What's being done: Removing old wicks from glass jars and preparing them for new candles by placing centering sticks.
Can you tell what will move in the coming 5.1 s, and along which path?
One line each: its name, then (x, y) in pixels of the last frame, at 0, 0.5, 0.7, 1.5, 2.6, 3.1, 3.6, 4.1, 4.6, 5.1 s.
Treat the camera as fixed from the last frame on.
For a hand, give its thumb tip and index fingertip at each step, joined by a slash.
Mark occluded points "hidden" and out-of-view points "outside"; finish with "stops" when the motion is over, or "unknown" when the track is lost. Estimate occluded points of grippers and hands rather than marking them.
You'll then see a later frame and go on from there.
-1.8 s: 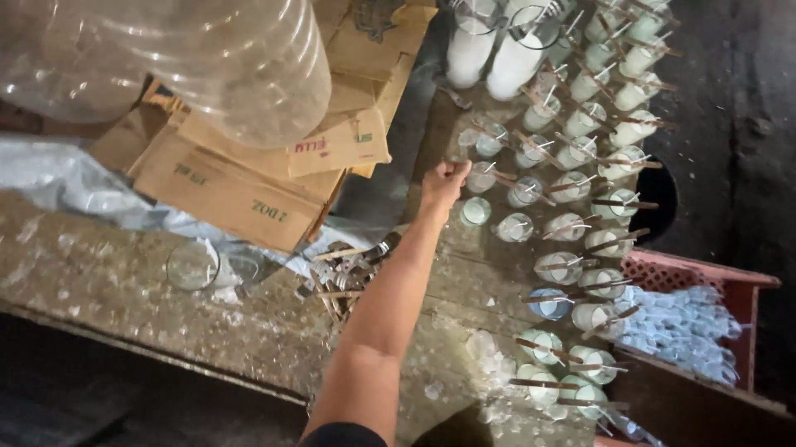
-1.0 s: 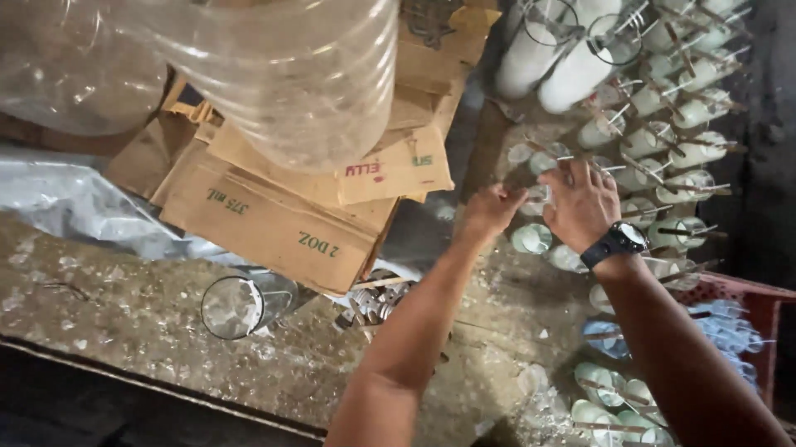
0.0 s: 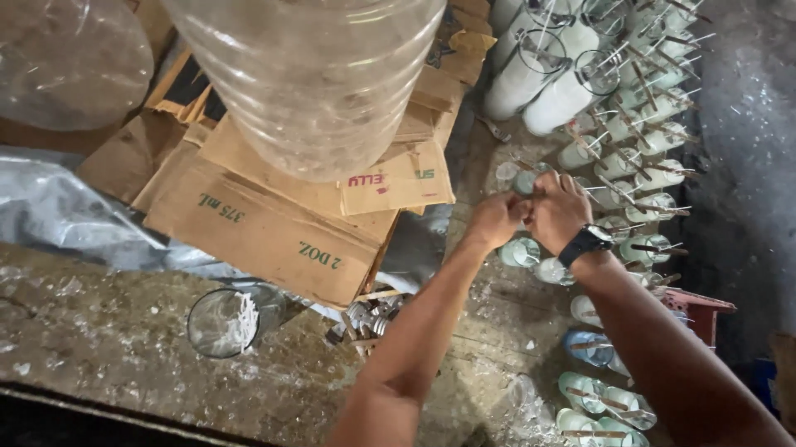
brown centering stick: (535, 212) (543, 206) (542, 206) (554, 157) hidden hidden hidden hidden hidden hidden
brown centering stick: (529, 168) (529, 168) (529, 168) hidden (555, 157) (573, 144) hidden hidden hidden hidden
brown centering stick: (581, 190) (581, 190) (581, 190) (581, 190) (581, 190) (581, 190) (581, 190) (581, 186) (581, 181) (586, 174)
left hand: (526, 205)/(522, 210) (533, 195)/(523, 205) (525, 193)/(511, 203) (540, 127)/(537, 131) (557, 156)/(555, 164) (559, 144)/(554, 154) (578, 231)/(564, 228) (579, 191)/(568, 197) (579, 173)/(559, 176) (586, 188)/(569, 186)
right hand: (531, 223)/(537, 208) (544, 223)/(546, 196) (551, 230)/(555, 201) (556, 188)/(564, 174) (538, 175)/(546, 170) (599, 171)/(596, 133) (581, 193)/(587, 180) (575, 196)/(584, 183) (577, 189)/(581, 186) (579, 188)/(582, 180)

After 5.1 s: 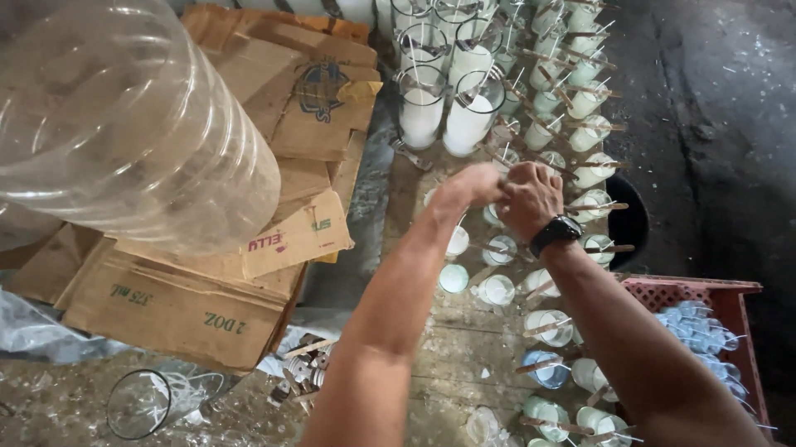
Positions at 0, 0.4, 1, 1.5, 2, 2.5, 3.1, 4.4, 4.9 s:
brown centering stick: (500, 250) (500, 250) (508, 234) (503, 236) (506, 224) (476, 212) (438, 249) (456, 335) (444, 348)
left hand: (503, 204)/(493, 203) (485, 176)/(482, 185) (479, 236)/(477, 241) (479, 240)/(476, 244) (498, 252)/(495, 257) (445, 220)/(443, 227) (428, 268)/(418, 269) (454, 362)/(458, 343) (431, 315)/(426, 294)
right hand: (501, 204)/(505, 195) (510, 207)/(521, 184) (504, 258)/(511, 240) (501, 249)/(503, 240) (493, 248)/(498, 240) (506, 247)/(508, 236) (516, 239)/(521, 233) (502, 301)/(509, 279) (552, 258)/(553, 243)

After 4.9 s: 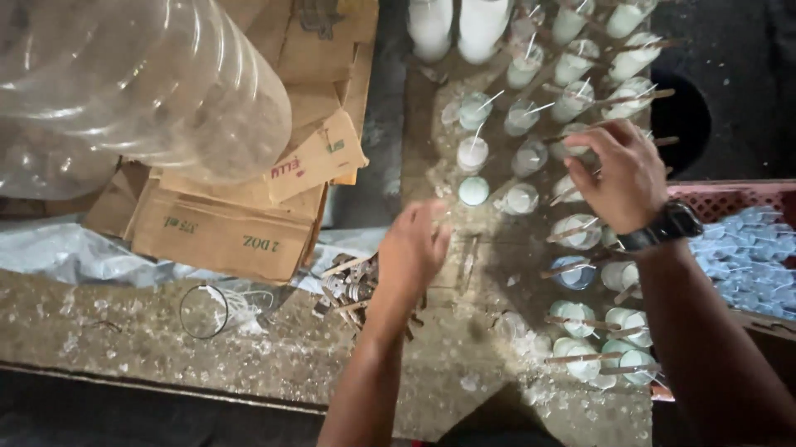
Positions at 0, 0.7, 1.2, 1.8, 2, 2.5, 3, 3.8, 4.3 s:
small pale green candle jar: (473, 191) (430, 163) hidden hidden hidden hidden hidden hidden hidden
small white candle jar: (471, 154) (471, 154) (471, 154) (475, 150) (473, 153) (434, 227) (410, 350) (409, 396) (404, 386)
small pale green candle jar: (474, 110) (474, 110) (474, 110) (474, 110) (464, 124) (410, 201) (391, 325) (388, 375) (385, 364)
small white candle jar: (517, 199) (517, 199) (517, 199) (517, 199) (489, 182) (496, 198) (486, 208) (466, 221) (448, 212)
small clear candle jar: (530, 158) (530, 158) hidden hidden hidden hidden hidden hidden (507, 172)
small white candle jar with long wick: (521, 118) (521, 118) (521, 118) (521, 118) (516, 123) (507, 134) (498, 124) (487, 134) (482, 127)
left hand: (445, 228)/(440, 208) (418, 165)/(413, 149) (472, 182)/(472, 127) (481, 182)/(473, 124) (480, 181)/(460, 132) (450, 243)/(409, 210) (431, 359)/(391, 332) (426, 407)/(393, 381) (420, 393)/(389, 371)
right hand: (571, 158)/(572, 142) (517, 196)/(510, 180) (503, 202)/(500, 165) (502, 202)/(500, 152) (495, 199)/(498, 152) (479, 189)/(491, 154) (490, 179)/(480, 145) (482, 180)/(470, 149) (483, 153)/(477, 127)

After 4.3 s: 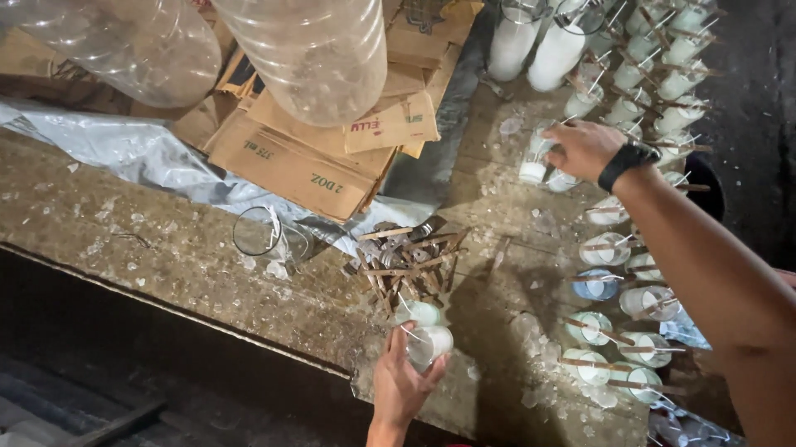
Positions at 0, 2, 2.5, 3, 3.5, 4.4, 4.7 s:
small white candle jar: (429, 345) (449, 375) outside (737, 399) (736, 371) hidden hidden
small pale green candle jar: (419, 317) (475, 351) outside (758, 385) (760, 368) hidden hidden
small white candle jar: (535, 168) outside outside (776, 411) outside hidden hidden
small white candle jar with long wick: (546, 137) outside outside (768, 396) (788, 388) hidden hidden
left hand: (444, 353)/(416, 330) (464, 397)/(451, 350) outside (746, 418)/(740, 389) (740, 384)/(743, 359) (669, 418)/(664, 407) (564, 315)/(543, 309)
right hand: (545, 155)/(543, 134) outside outside (713, 413)/(750, 399) (759, 412)/(773, 392) outside outside

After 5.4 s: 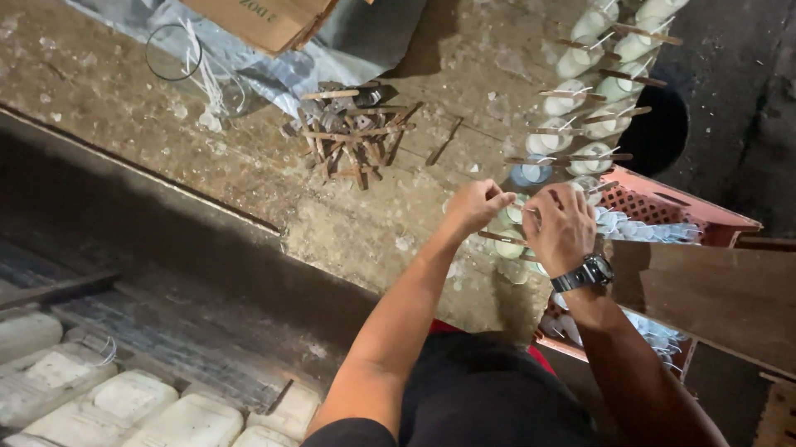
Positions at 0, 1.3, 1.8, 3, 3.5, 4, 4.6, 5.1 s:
brown centering stick: (522, 202) (525, 206) (444, 161) hidden hidden hidden hidden hidden
brown centering stick: (501, 237) (501, 237) (501, 237) (454, 219) hidden hidden hidden hidden
brown centering stick: (543, 260) (543, 260) (543, 260) (543, 260) (564, 266) (560, 264) (559, 261) (557, 270)
left hand: (512, 197)/(502, 205) (508, 202)/(505, 203) (446, 189)/(452, 164) (457, 232)/(463, 222) (563, 246)/(555, 248) (549, 250)/(542, 250) (541, 254)/(537, 255) (540, 269)/(533, 272)
right hand: (530, 212)/(532, 209) (529, 212)/(533, 203) (553, 214)/(561, 192) (577, 303)/(570, 297) (584, 273)/(576, 285) (563, 263)/(567, 264) (569, 254)/(568, 264) (562, 270)/(561, 277)

